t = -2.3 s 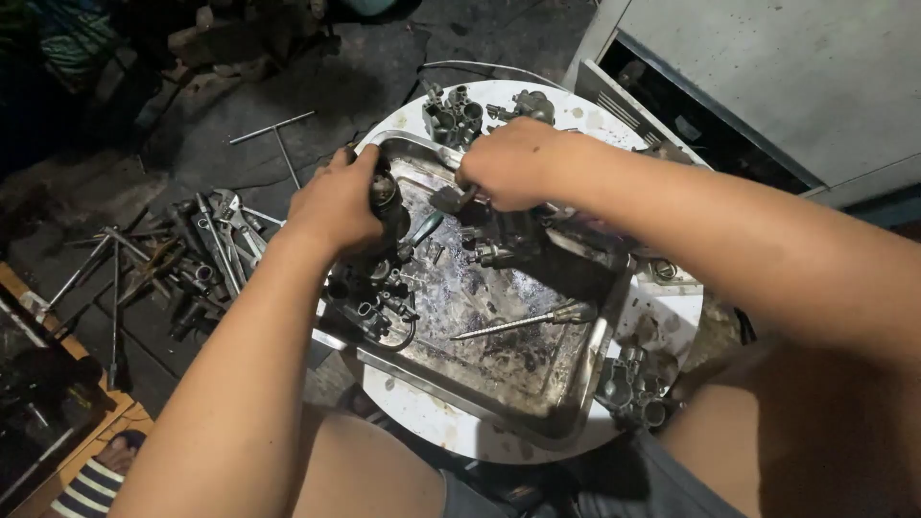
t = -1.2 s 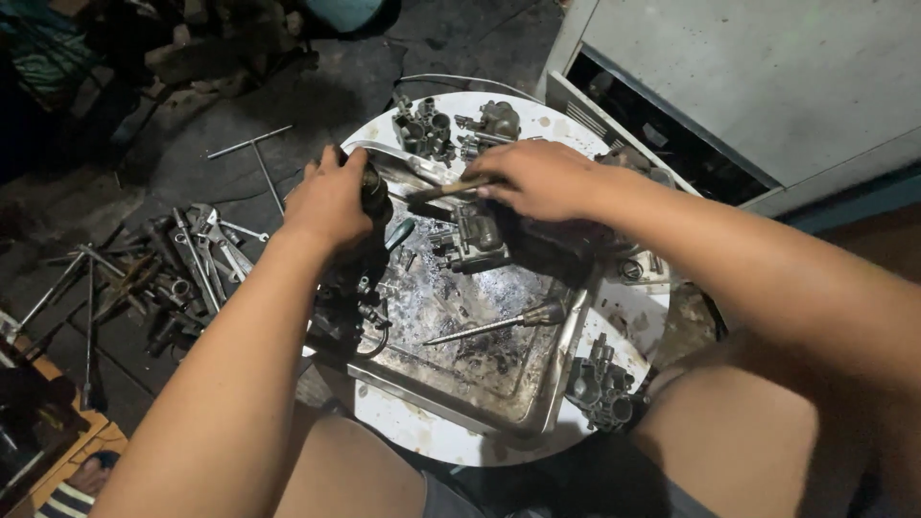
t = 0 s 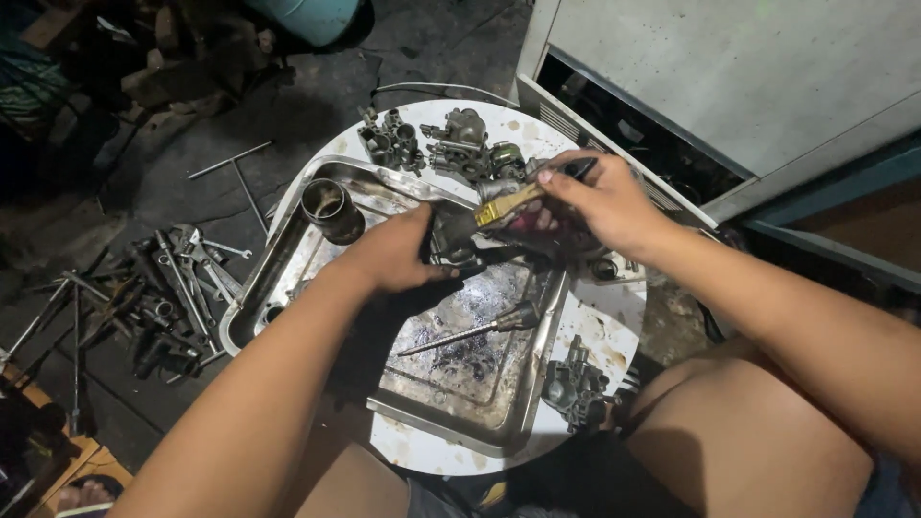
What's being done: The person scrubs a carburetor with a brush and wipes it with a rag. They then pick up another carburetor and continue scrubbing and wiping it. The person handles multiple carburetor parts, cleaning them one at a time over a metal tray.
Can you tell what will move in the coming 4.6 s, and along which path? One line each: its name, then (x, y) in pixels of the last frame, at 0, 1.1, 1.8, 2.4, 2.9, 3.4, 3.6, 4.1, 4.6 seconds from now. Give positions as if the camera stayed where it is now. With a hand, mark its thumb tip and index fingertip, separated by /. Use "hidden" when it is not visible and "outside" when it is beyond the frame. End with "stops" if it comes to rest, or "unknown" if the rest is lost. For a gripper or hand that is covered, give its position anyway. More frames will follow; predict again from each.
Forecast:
paintbrush with yellow band and dark handle: (518, 199) (518, 178) (542, 179) (549, 192) (547, 190) (521, 194) (499, 209) (504, 201) (512, 187)
left hand: (454, 277)/(432, 233) (454, 292)/(429, 216) (443, 303)/(442, 230) (440, 305)/(435, 247) (467, 307)/(449, 244) (456, 288)/(423, 224) (453, 288)/(417, 232) (447, 288)/(416, 234) (452, 290)/(416, 225)
right hand: (539, 178)/(533, 178) (531, 158)/(524, 161) (558, 183)/(549, 171) (558, 188)/(551, 179) (559, 188)/(555, 180) (535, 192)/(533, 183) (509, 201)/(505, 199) (516, 187)/(511, 188) (522, 172)/(519, 172)

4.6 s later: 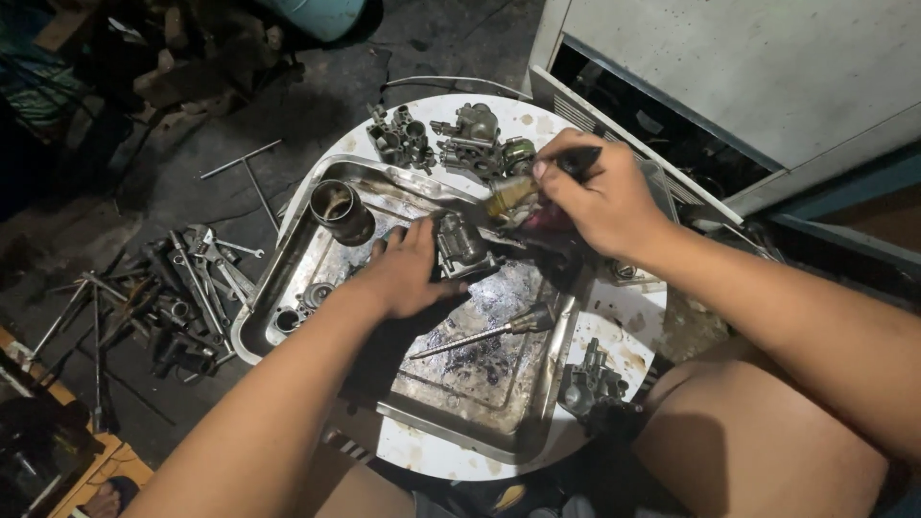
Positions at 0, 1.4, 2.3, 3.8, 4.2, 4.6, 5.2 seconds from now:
paintbrush with yellow band and dark handle: (527, 187) (518, 202) (521, 201) (507, 217) (523, 201) (530, 201) (505, 202)
left hand: (464, 294)/(427, 225) (452, 305)/(463, 242) (451, 293)/(447, 245) (453, 290)/(434, 246) (451, 227)/(426, 216) (335, 163)/(431, 196) (443, 275)/(441, 221)
right hand: (538, 171)/(534, 172) (532, 189)/(526, 188) (535, 167)/(533, 176) (521, 210)/(519, 212) (532, 188)/(528, 188) (537, 184)/(532, 184) (517, 195)/(512, 192)

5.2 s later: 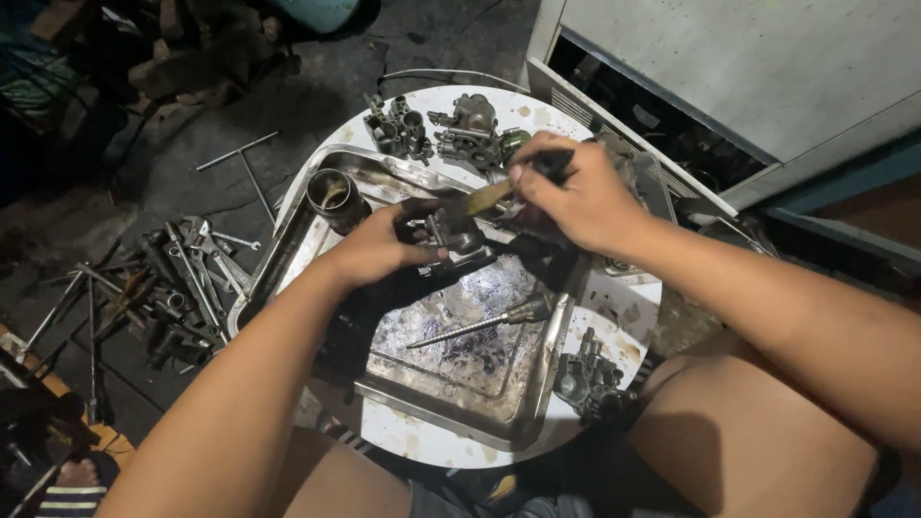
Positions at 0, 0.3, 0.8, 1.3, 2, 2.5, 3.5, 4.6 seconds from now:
paintbrush with yellow band and dark handle: (504, 189) (494, 210) (492, 210) (535, 238) (519, 234) (531, 228) (436, 255) (432, 233)
grimy grey carburetor body: (453, 237) (452, 239) (451, 238) (459, 236) (454, 251) (385, 236) (324, 246) (346, 239)
left hand: (441, 263)/(439, 210) (449, 269)/(444, 214) (454, 271)/(432, 231) (453, 279)/(433, 229) (428, 291)/(448, 225) (364, 296)/(358, 229) (313, 298)/(286, 238) (336, 294)/(315, 229)
right hand: (515, 182)/(511, 179) (508, 203)/(506, 196) (511, 199)/(506, 203) (535, 241)/(529, 233) (517, 247)/(512, 236) (536, 232)/(530, 220) (467, 271)/(461, 266) (482, 248)/(455, 240)

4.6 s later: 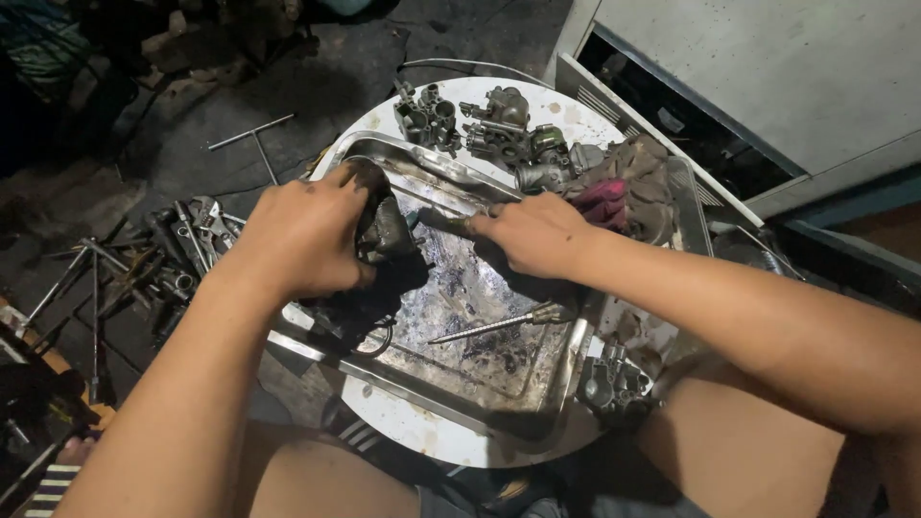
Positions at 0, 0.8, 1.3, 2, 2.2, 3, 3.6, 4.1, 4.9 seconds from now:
paintbrush with yellow band and dark handle: (463, 226) (496, 209) (488, 287) (509, 255) (517, 264) (536, 269) (536, 269) (523, 272) (571, 233)
grimy grey carburetor body: (381, 227) (382, 229) (385, 229) (446, 244) (468, 236) (488, 243) (476, 235) (474, 236) (467, 235)
left hand: (369, 284)/(350, 216) (374, 289)/(346, 222) (372, 281)/(356, 217) (421, 282)/(425, 221) (444, 270)/(449, 211) (472, 283)/(457, 236) (464, 274)/(447, 227) (465, 280)/(444, 227) (444, 277)/(445, 232)
right hand: (515, 244)/(486, 235) (534, 227)/(514, 208) (526, 294)/(507, 289) (581, 283)/(544, 259) (578, 292)/(540, 265) outside outside (570, 281)/(560, 259) (571, 251)/(565, 222)

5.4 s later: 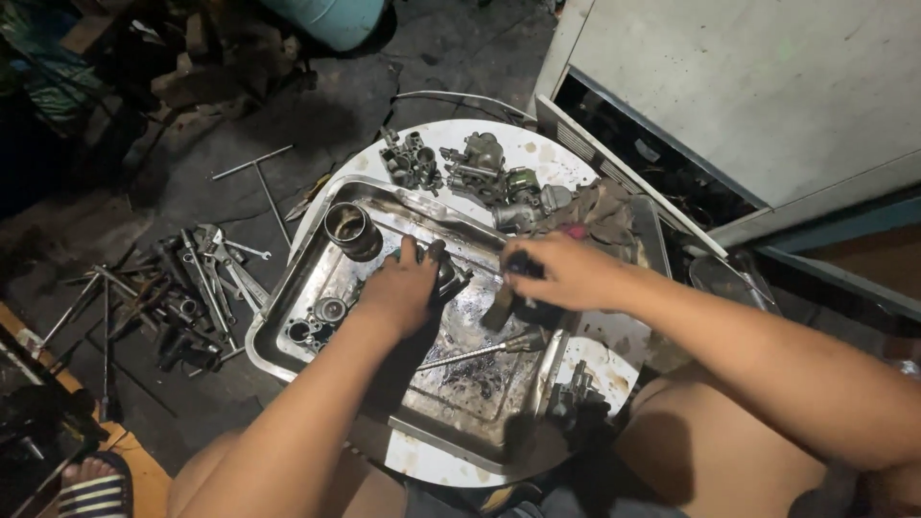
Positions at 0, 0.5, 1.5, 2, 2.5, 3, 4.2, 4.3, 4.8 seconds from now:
paintbrush with yellow band and dark handle: (509, 291) (508, 266) (479, 250) (476, 251) (472, 245) (513, 224) (559, 241) (562, 241) (557, 260)
grimy grey carburetor body: (445, 273) (443, 275) (426, 279) (427, 280) (430, 281) (427, 279) (446, 281) (446, 282) (446, 324)
left hand: (418, 314)/(427, 269) (409, 314)/(423, 270) (426, 323)/(394, 297) (413, 315)/(387, 304) (400, 306)/(389, 300) (393, 310)/(387, 257) (418, 301)/(437, 262) (428, 303)/(437, 265) (448, 324)/(423, 304)
right hand: (516, 296)/(508, 279) (512, 266)/(512, 250) (494, 232)/(493, 233) (486, 238)/(482, 238) (484, 240)/(480, 236) (525, 218)/(518, 218) (587, 228)/(578, 228) (594, 225)/(585, 227) (579, 240)/(576, 239)

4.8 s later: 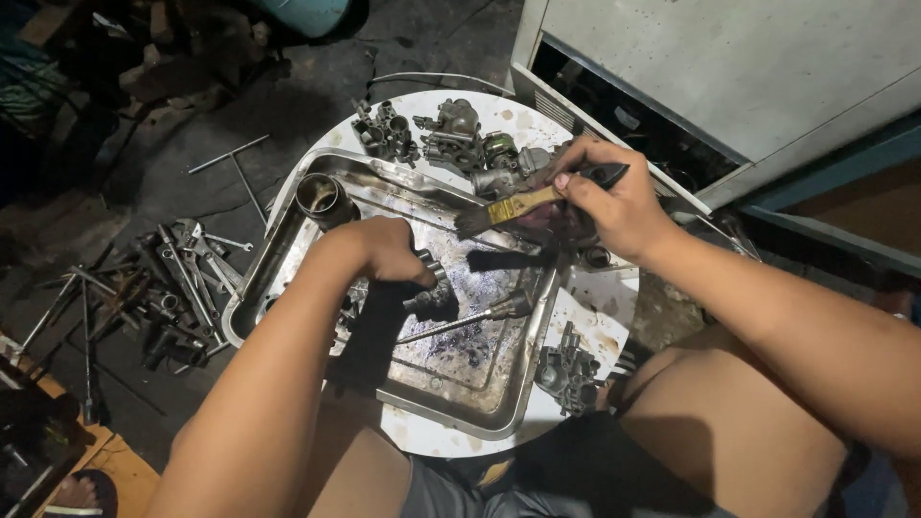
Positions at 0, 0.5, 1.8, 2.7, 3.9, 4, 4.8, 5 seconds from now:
paintbrush with yellow band and dark handle: (532, 201) (522, 201) (492, 224) (474, 255) (473, 247) (462, 238) (469, 236) (476, 227)
grimy grey carburetor body: (427, 285) (422, 267) (437, 265) stops
left hand: (428, 283)/(403, 268) (403, 253)/(396, 250) (416, 243)/(403, 234) stops
right hand: (554, 177)/(551, 179) (544, 177)/(538, 177) (503, 206)/(506, 214) (491, 266)/(479, 258) (478, 258)/(475, 257) (477, 252)/(475, 250) (479, 240)/(475, 239) (490, 236)/(487, 232)

